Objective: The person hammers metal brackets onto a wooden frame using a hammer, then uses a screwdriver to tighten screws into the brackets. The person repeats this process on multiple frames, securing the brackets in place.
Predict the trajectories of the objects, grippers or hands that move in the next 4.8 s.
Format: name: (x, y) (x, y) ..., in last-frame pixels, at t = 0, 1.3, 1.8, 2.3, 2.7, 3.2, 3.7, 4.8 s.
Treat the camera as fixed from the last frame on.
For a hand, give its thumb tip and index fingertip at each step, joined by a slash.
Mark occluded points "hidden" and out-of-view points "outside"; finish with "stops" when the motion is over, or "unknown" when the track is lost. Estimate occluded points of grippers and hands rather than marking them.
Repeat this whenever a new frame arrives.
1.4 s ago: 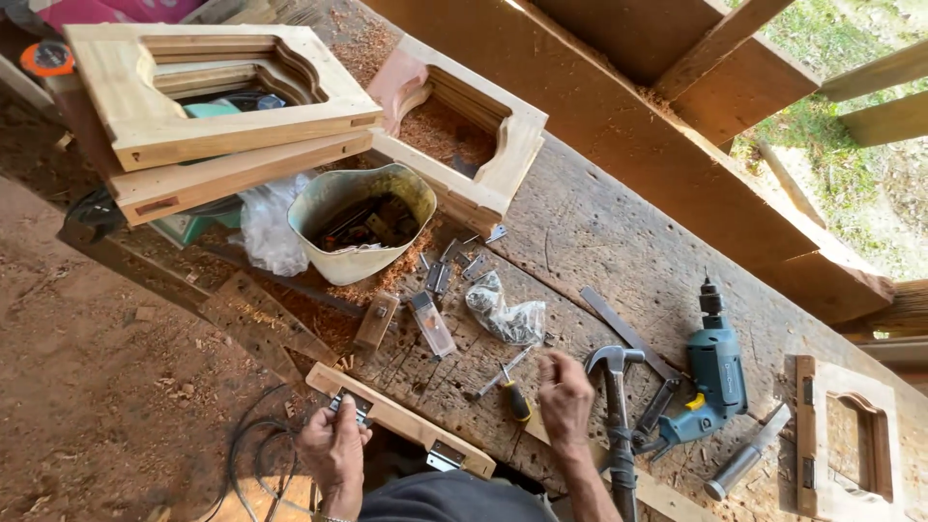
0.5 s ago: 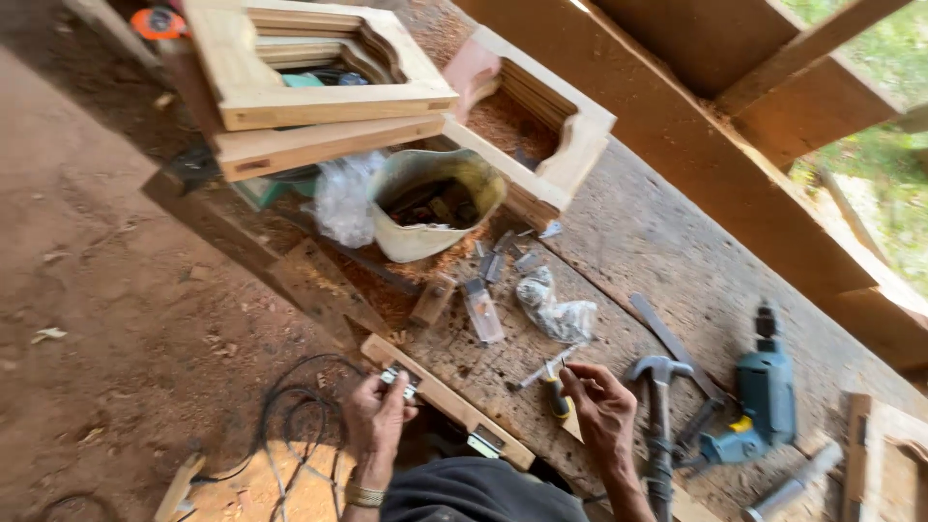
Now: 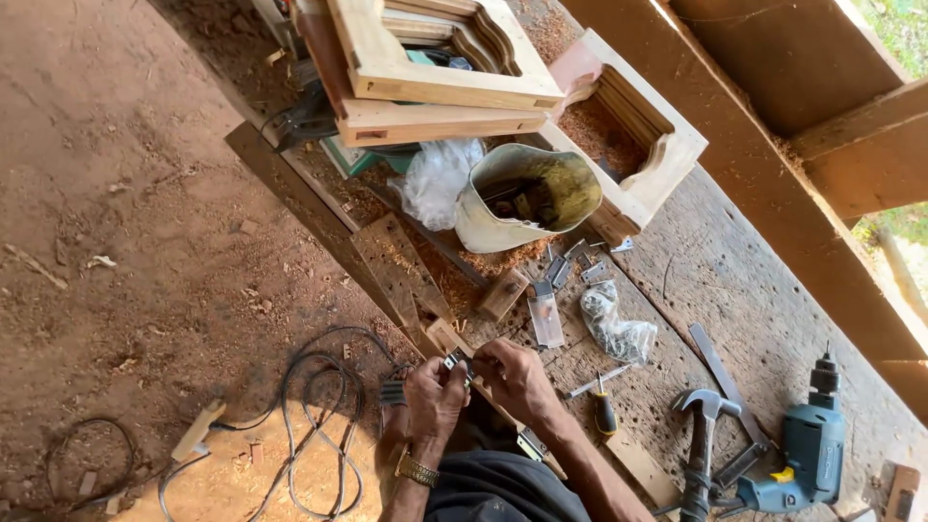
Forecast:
claw hammer: (700, 452) (700, 452) (700, 452) (700, 452) (700, 452) (700, 452) (700, 452) (725, 413)
wooden frame with hinges: (493, 394) (488, 398) (473, 387) (474, 383) (475, 381) (496, 391) (508, 391) (504, 385)
left hand: (465, 363)/(459, 382) (458, 365)/(452, 388) (458, 367)/(450, 388) (460, 364)/(453, 383) (466, 370)/(461, 378) (464, 362)/(460, 376) (470, 353)/(463, 371) (468, 352)/(466, 361)
right hand: (473, 362)/(481, 366) (461, 357)/(464, 357) (458, 358)/(463, 351) (455, 352)/(466, 354) (455, 348)/(466, 350) (509, 349)/(514, 364) (594, 405)/(618, 397) (693, 445)/(704, 432)

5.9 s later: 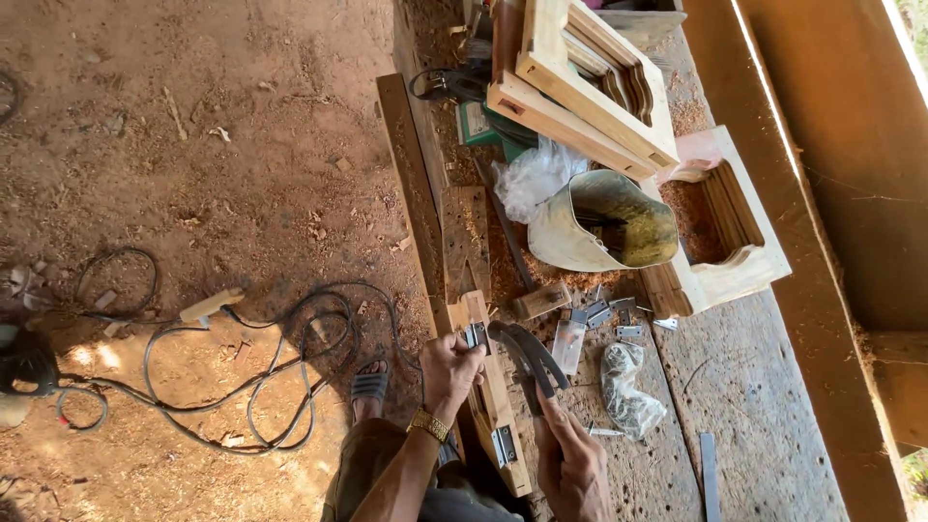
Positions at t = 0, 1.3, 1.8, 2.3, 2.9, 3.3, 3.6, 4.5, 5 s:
claw hammer: (539, 391) (540, 367) (562, 383) (549, 385) (517, 373) (524, 368) (516, 377) outside outside
right hand: (541, 428)/(537, 394) (540, 416)/(542, 382) (552, 428)/(556, 395) (538, 422)/(539, 396) (514, 399)/(516, 369) (519, 399)/(521, 368) (515, 403)/(517, 374) outside (640, 474)/(636, 454)

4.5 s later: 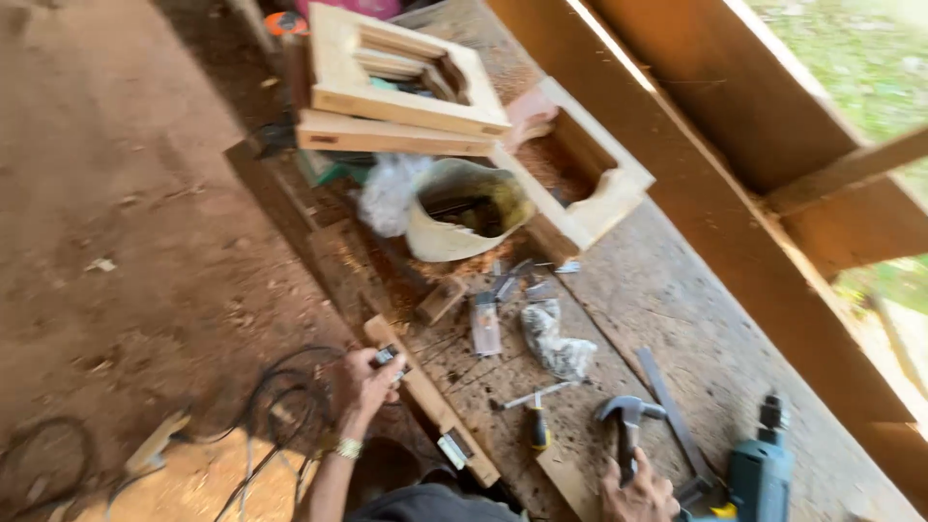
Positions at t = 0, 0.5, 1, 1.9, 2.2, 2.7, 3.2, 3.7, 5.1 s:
metal hinge bracket: (387, 358) (389, 366) (393, 356) (403, 356) (406, 367) (400, 362) (401, 358) (395, 357) (408, 366)
wooden frame with hinges: (431, 400) (428, 403) (432, 395) (426, 387) (429, 392) (428, 391) (427, 383) (421, 383) (438, 399)
right hand: (614, 461)/(637, 444) (593, 395)/(584, 379) (525, 395)/(523, 389) (437, 365)/(439, 372) (442, 371)/(445, 375) (425, 363)/(428, 366) (411, 369)/(413, 367) (415, 365)/(415, 370) (525, 396)/(522, 402)

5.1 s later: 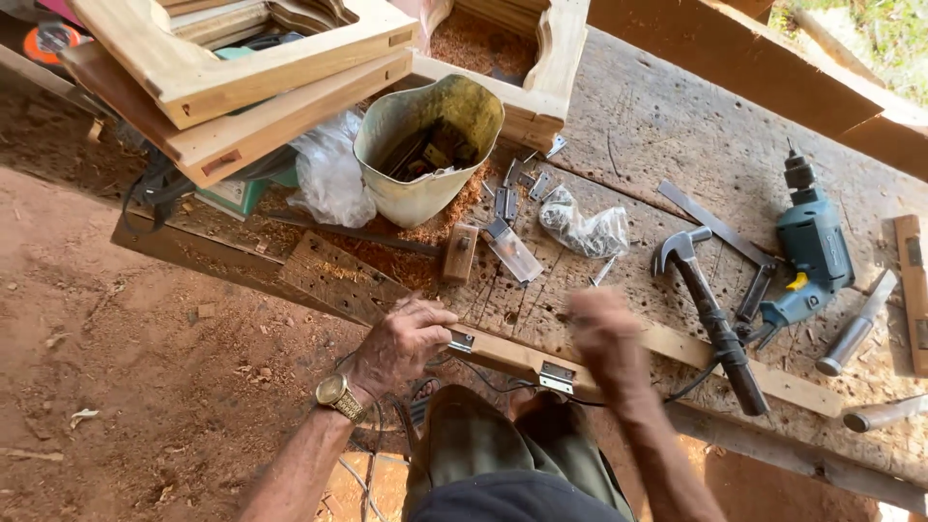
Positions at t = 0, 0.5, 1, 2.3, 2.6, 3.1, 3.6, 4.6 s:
claw hammer: (709, 312) (698, 289) (613, 388) (563, 399) (524, 386) (533, 371) (542, 362) (569, 400)
right hand: (583, 302)/(582, 309) (690, 315)/(708, 310) (592, 428)/(616, 379) (566, 452)/(567, 411) (533, 432)/(528, 382) (543, 421)/(539, 370) (543, 420)/(541, 366) (568, 459)/(576, 429)

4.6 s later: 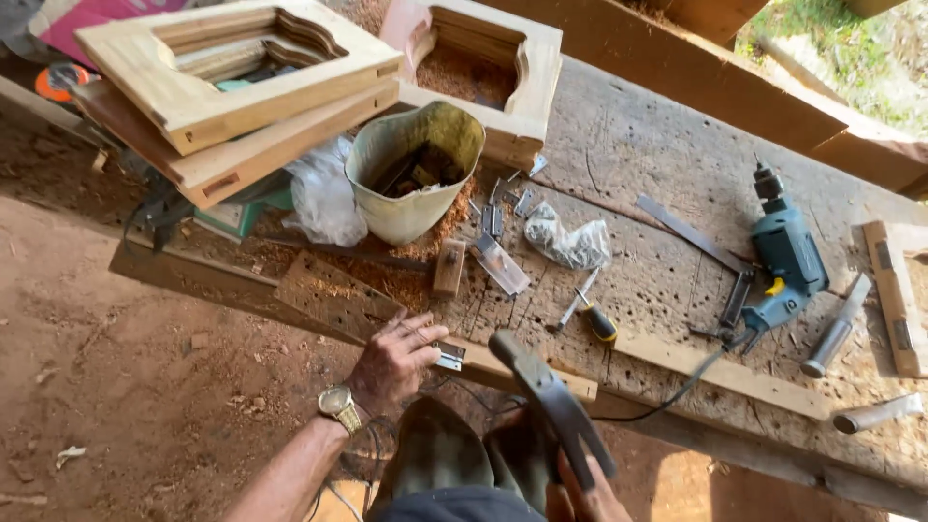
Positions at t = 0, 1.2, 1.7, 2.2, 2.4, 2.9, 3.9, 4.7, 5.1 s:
claw hammer: (551, 418) (518, 389) (552, 386) (700, 297) (670, 284) (670, 284) (670, 284) (670, 284) hidden
yellow and black screwdriver: (599, 320) (599, 320) (599, 320) (599, 320) (603, 322) (566, 323) (443, 372) (420, 352) (435, 354)
metal hinge bracket: (450, 357) (447, 358) (443, 354) (448, 356) (442, 345) (432, 339) (429, 355) (419, 355) (436, 361)
wooden frame with hinges: (493, 365) (489, 368) (492, 361) (504, 371) (498, 358) (480, 349) (457, 356) (475, 367) (491, 373)
left hand: (422, 357)/(436, 359) (424, 363)/(432, 363) (423, 361)/(428, 361) (439, 378)/(416, 365) (445, 353)/(429, 352) (439, 337)/(436, 363) (422, 343)/(427, 362) (422, 349)/(429, 363) (439, 352)/(443, 379)
right hand: (555, 478)/(562, 448) (521, 451)/(522, 407) (563, 444)/(564, 398) (688, 325)/(707, 304) (593, 334)/(614, 312) (568, 325)/(557, 315) (437, 375)/(428, 358) (440, 344)/(430, 340) (457, 345)/(459, 346)

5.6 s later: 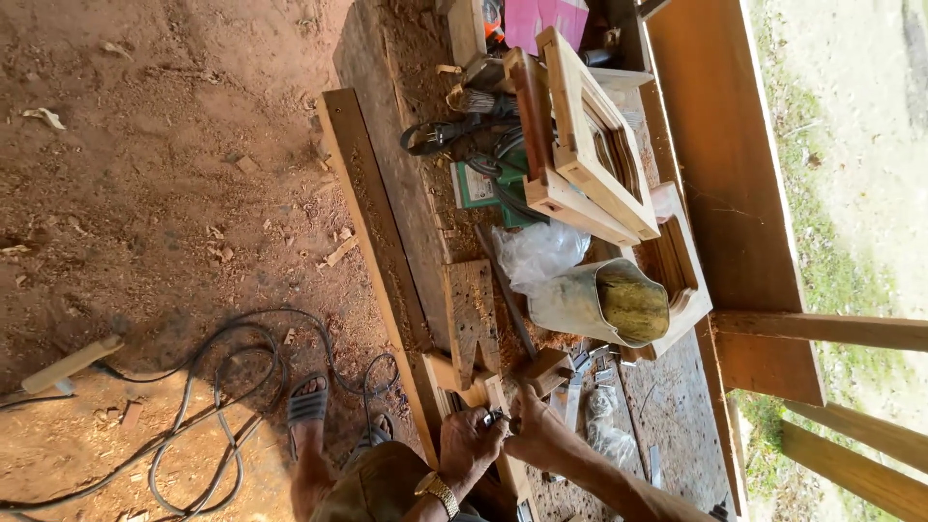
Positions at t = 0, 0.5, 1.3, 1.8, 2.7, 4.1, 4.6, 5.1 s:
right hand: (516, 437)/(511, 411) (513, 432)/(514, 420) (526, 435)/(520, 420) (512, 415)/(509, 423) (510, 415)/(507, 417) (511, 428)/(515, 429) (522, 427)/(510, 415) (510, 413)/(507, 416)

